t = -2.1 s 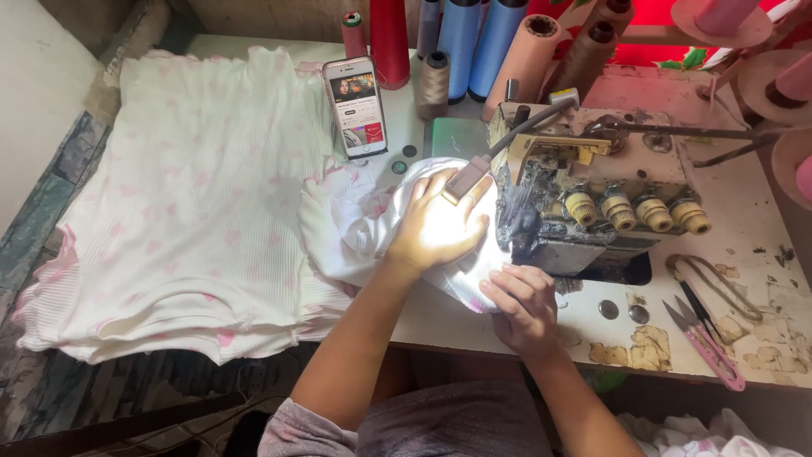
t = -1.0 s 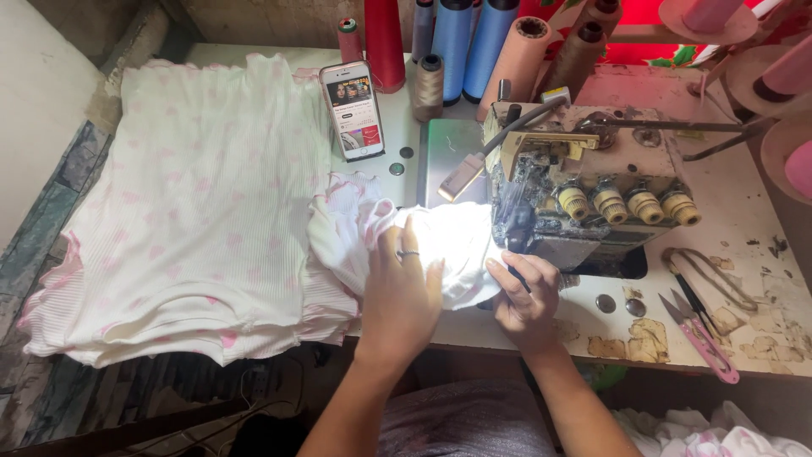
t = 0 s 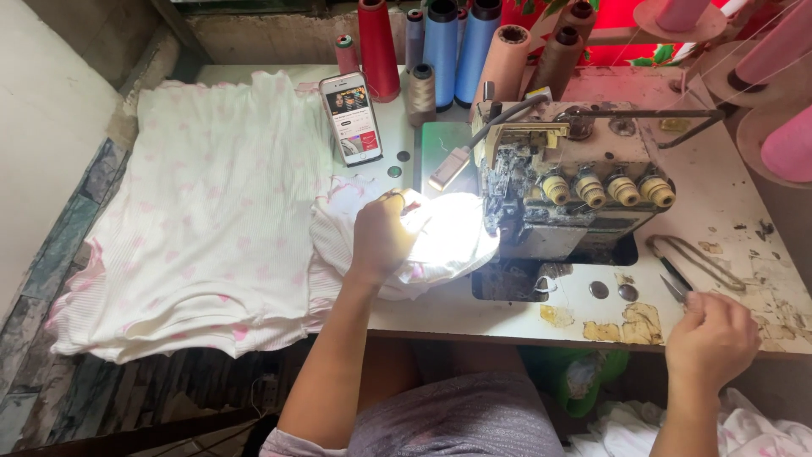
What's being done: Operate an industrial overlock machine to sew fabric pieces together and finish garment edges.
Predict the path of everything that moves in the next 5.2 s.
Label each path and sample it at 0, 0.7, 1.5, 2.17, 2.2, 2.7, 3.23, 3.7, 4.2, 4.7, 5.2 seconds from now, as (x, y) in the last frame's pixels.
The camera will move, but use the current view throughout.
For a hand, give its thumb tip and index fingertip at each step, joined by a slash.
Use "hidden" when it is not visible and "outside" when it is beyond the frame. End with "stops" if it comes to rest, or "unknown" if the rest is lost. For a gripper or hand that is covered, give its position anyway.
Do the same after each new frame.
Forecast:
white ribbed top with pink hearts: (412, 241) (374, 245) (403, 245) (397, 246) (397, 246) (392, 241) (374, 247) (374, 244) (382, 245) (386, 244) (396, 244)
pink thread snips: (685, 298) (474, 259) (494, 249) (542, 268) (540, 268) (487, 281) (468, 279) (480, 270) (470, 256) (613, 278) (476, 309)
left hand: (429, 218)/(415, 211) (434, 217)/(429, 222) (417, 237)/(410, 237) (490, 335)/(475, 329) (487, 333)/(465, 329) (426, 239)/(412, 232) (431, 264)/(433, 261) (433, 274)/(436, 271) (446, 290)/(452, 293) (432, 270)/(430, 273) (414, 341)/(370, 215)
right hand: (698, 297)/(696, 297) (459, 259)/(473, 245) (480, 243)/(491, 240) (521, 260)/(547, 244) (518, 262)/(544, 247) (474, 278)/(489, 253) (455, 268)/(461, 266) (468, 258)/(475, 262) (454, 253)/(467, 257) (603, 263)/(604, 289) (468, 287)/(463, 266)

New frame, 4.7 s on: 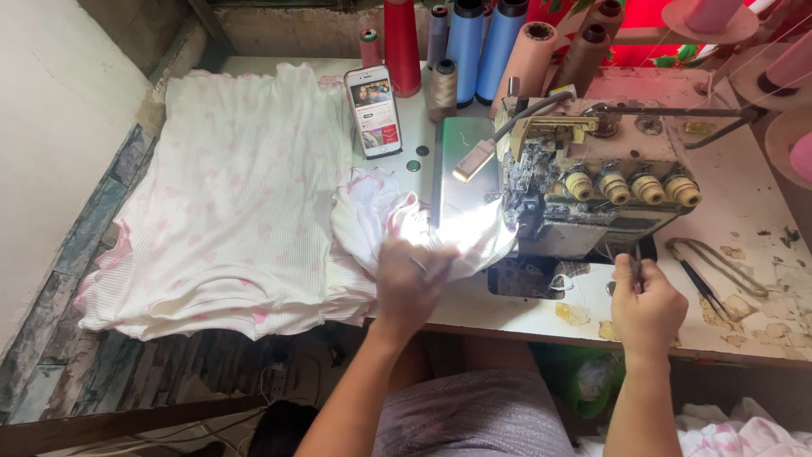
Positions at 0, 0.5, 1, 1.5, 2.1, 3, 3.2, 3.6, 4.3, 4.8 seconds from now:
white ribbed top with pink hearts: (409, 228) (418, 229) (421, 236) (418, 236) (416, 241) (418, 248) (419, 248) (416, 241) (415, 231) (416, 223)
pink thread snips: (637, 269) (499, 288) (510, 330) (511, 299) (510, 281) (520, 277) stops
left hand: (453, 256)/(451, 258) (432, 325)/(394, 200) (366, 232)/(374, 207) (421, 281)/(395, 236) (445, 308)/(424, 305) (465, 311)/(477, 327) (469, 305)/(482, 317) (478, 287)/(489, 296) (477, 296)/(476, 236) (430, 248)/(442, 244)
right hand: (623, 257)/(623, 285) (487, 276)/(484, 254) (497, 300)/(487, 292) (502, 272)/(493, 269) (512, 262)/(500, 254) (511, 267)/(503, 250) (514, 267)/(503, 250) (514, 267)/(501, 254) (500, 262)/(499, 250) (501, 261)/(503, 249)

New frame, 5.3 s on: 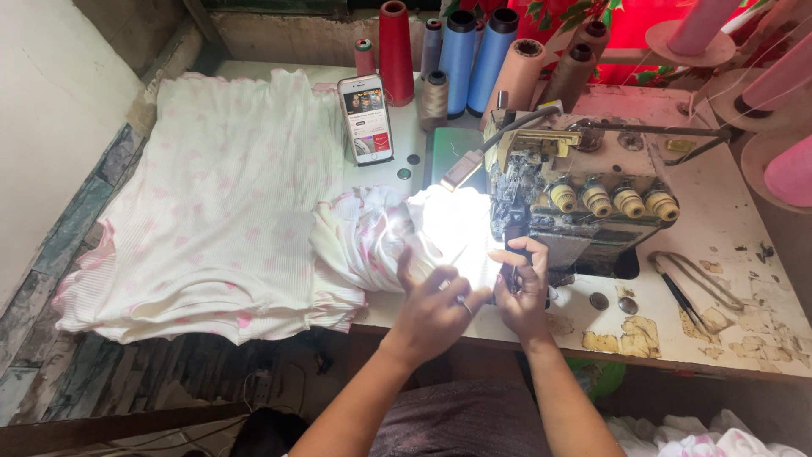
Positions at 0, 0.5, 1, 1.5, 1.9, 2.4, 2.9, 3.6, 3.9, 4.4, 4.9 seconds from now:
white ribbed top with pink hearts: (406, 240) (406, 240) (401, 239) (394, 240) (387, 237) (382, 240) (398, 244) (402, 297) (404, 294) (376, 272) (381, 285)
pink thread snips: (513, 277) (515, 275) (517, 275) (524, 277) (525, 252) (489, 216) (541, 265) (397, 443) (427, 399) (402, 288) (434, 270)
left hand: (477, 290)/(483, 298) (488, 279)/(486, 290) (495, 267)/(503, 255) (483, 237)/(484, 233) (477, 205)/(457, 189) (455, 213)/(447, 206) (473, 295)/(479, 290) (391, 218)/(385, 216) (377, 227)/(381, 232) (364, 276)/(365, 274) (321, 306)/(347, 329)
right hand: (497, 271)/(494, 256) (500, 271)/(523, 243) (504, 268)/(520, 245) (490, 263)/(509, 269) (517, 253)/(525, 256) (488, 237)/(505, 215) (505, 274)/(538, 264) (390, 451)/(391, 430) (407, 421)/(405, 384) (394, 302)/(416, 290) (412, 279)/(442, 276)

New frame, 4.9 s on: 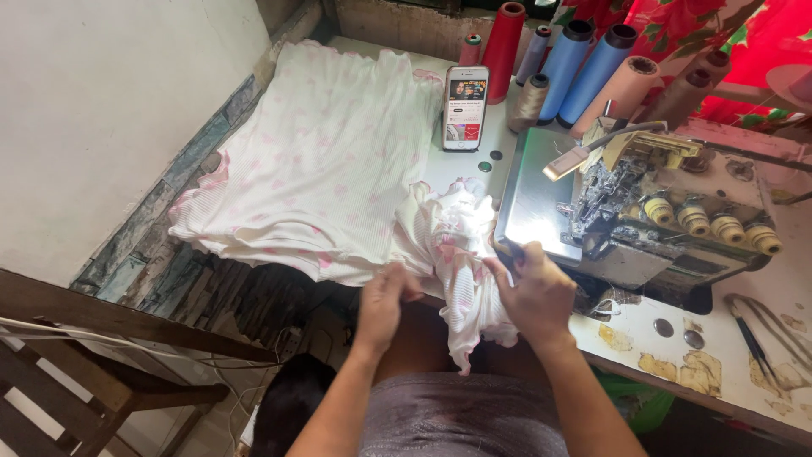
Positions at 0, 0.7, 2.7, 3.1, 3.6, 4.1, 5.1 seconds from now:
white ribbed top with pink hearts: (457, 260) (462, 261) outside (316, 162) (346, 143) stops
pink thread snips: (511, 256) (432, 341) hidden (377, 313) (620, 456) outside outside
left hand: (402, 265)/(420, 292) (442, 235)/(451, 232) outside (160, 238)/(189, 204) (325, 315)/(316, 308) (480, 362)/(480, 342) (493, 368)/(498, 349)
right hand: (487, 261)/(518, 264) (442, 334)/(431, 311) unknown

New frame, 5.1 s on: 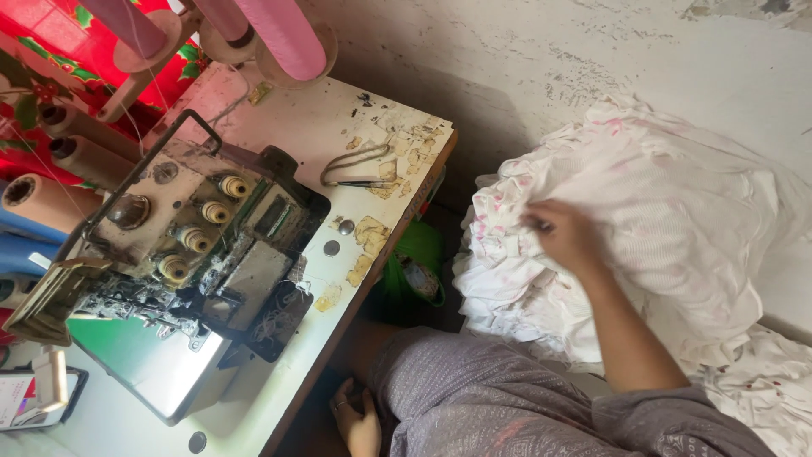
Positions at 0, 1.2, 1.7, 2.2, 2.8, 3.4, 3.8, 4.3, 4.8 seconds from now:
pink thread snips: (538, 223) (411, 392) (322, 269) (303, 267) (296, 307) (279, 325) (271, 350) (263, 391) (321, 383)
white ribbed top with pink hearts: (596, 216) (342, 435) outside outside outside outside outside outside outside
left hand: (366, 390)/(350, 377) outside outside outside outside outside outside (256, 449)/(228, 446) (118, 375)/(113, 384)
right hand: (532, 222)/(524, 208) (413, 444)/(404, 412) (311, 288)/(306, 269) (302, 273)/(300, 264) (304, 307)/(306, 307) (290, 312)/(297, 320) (275, 384)/(248, 367) (244, 430)/(255, 426) (301, 403)/(314, 394)

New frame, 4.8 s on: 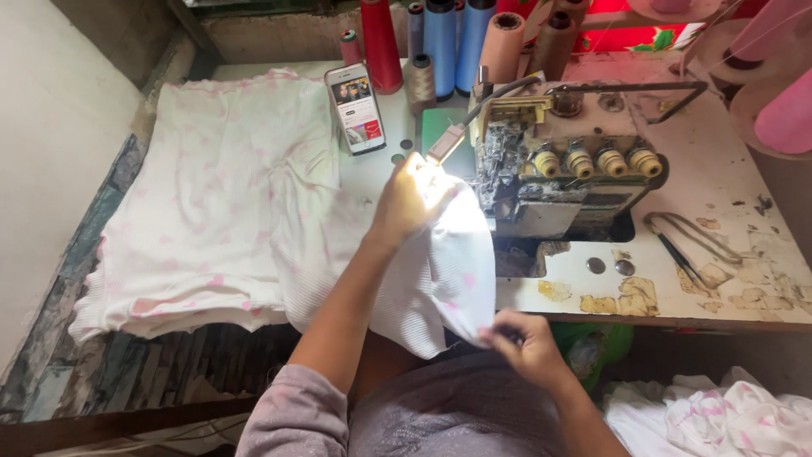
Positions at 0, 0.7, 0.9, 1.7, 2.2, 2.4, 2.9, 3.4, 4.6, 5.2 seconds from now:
pink thread snips: (507, 335) (486, 266) (490, 268) (490, 266) (491, 272) (491, 275) (493, 278) (491, 277) (487, 270) (486, 271)
white ribbed top with pink hearts: (374, 260) (369, 257) (368, 255) (366, 245) (375, 247) (377, 245) (377, 245) (385, 245) (386, 237) (386, 238)
left hand: (453, 185)/(440, 184) (461, 205)/(476, 184) (465, 194)/(480, 177) (451, 167)/(447, 142) (435, 302)/(412, 301) (415, 313)/(412, 318) (386, 302)/(373, 277) (391, 249)/(390, 242) (376, 235)/(374, 221) (436, 231)/(419, 218)
right hand: (483, 327)/(493, 333) (487, 247)/(474, 232) (485, 248)/(472, 234) (484, 248)/(471, 232) (473, 276)/(474, 241) (476, 260)/(476, 243) (472, 263)/(475, 244) (472, 266)/(469, 245) (488, 253)/(469, 237) (492, 253)/(469, 239)

